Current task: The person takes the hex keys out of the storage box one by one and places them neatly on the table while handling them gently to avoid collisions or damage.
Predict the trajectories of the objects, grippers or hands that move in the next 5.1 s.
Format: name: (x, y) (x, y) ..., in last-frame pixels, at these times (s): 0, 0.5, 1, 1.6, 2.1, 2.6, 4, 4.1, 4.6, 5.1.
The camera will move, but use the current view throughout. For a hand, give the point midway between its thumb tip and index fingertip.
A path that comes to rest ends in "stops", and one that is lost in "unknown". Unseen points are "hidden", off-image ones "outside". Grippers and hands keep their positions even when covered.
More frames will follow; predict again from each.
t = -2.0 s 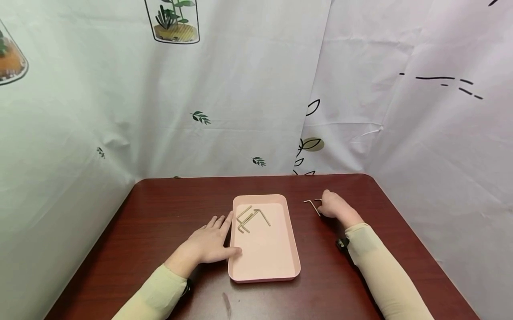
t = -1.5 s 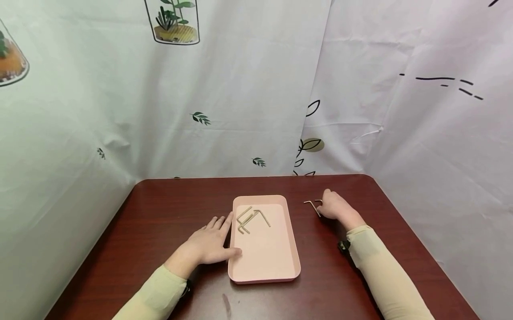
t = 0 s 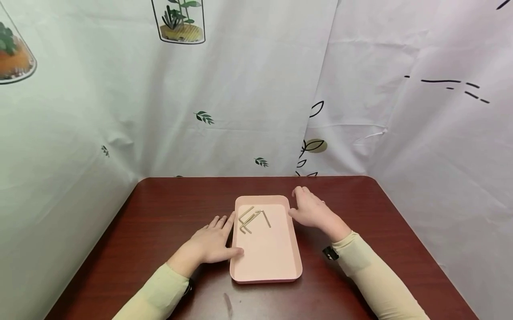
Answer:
right hand: (291, 205) (277, 209) (270, 212) (266, 217) (266, 217) (264, 218) (260, 212) stops

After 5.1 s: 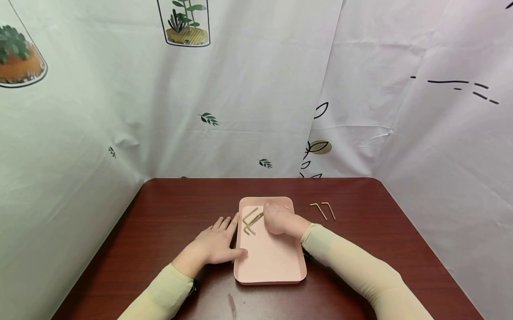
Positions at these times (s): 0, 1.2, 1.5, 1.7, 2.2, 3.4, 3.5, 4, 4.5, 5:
brass-colored L-shaped hex key: (262, 214) (263, 213) (264, 212) (265, 211) (268, 208) (280, 201) (282, 201) (290, 201) (295, 201) (301, 200)
right hand: (263, 212) (264, 210) (265, 212) (267, 214) (270, 214) (282, 211) (283, 210) (289, 206) (296, 209) (302, 208)

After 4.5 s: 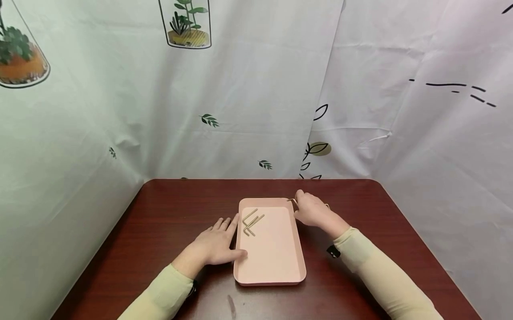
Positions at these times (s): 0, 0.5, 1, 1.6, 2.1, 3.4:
brass-colored L-shaped hex key: (295, 202) (301, 201) (306, 201) (314, 202) (320, 202) (336, 202)
right hand: (296, 210) (302, 209) (307, 209) (316, 210) (321, 209) (338, 208)

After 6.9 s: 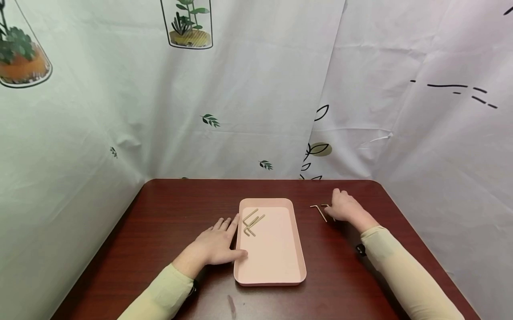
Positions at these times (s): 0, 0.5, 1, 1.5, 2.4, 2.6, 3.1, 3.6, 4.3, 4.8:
right hand: (332, 206) (319, 205) (305, 206) (291, 208) (266, 224) (264, 226) (258, 228) stops

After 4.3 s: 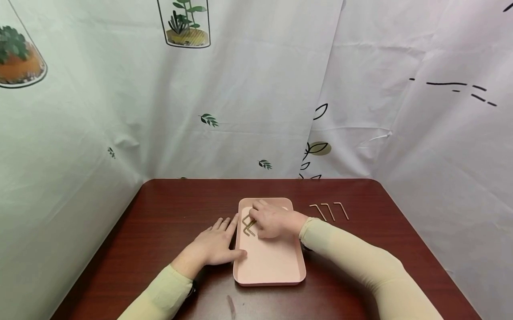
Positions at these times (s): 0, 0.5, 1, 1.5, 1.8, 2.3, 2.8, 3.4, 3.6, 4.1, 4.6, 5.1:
brass-colored L-shaped hex key: (252, 225) (252, 225) (252, 227) (252, 227) (252, 229) (252, 229) (253, 227) (258, 225) (259, 223) (263, 218) (268, 212) (278, 206)
right hand: (254, 229) (255, 229) (256, 230) (255, 233) (253, 233) (252, 232) (254, 232) (260, 230) (261, 228) (264, 223) (270, 217) (279, 212)

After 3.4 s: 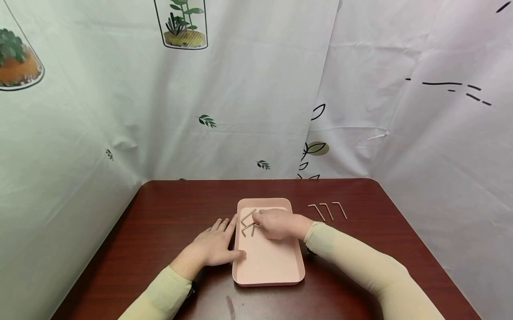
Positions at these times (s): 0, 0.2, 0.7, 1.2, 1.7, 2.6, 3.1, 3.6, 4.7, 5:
brass-colored L-shaped hex key: (256, 225) (258, 223) (262, 218) (267, 212) (276, 206) (299, 202) (309, 202) (320, 203) (338, 202) (343, 203)
right hand: (259, 230) (260, 229) (263, 223) (269, 217) (277, 212) (302, 208) (312, 208) (322, 209) (340, 209) (344, 209)

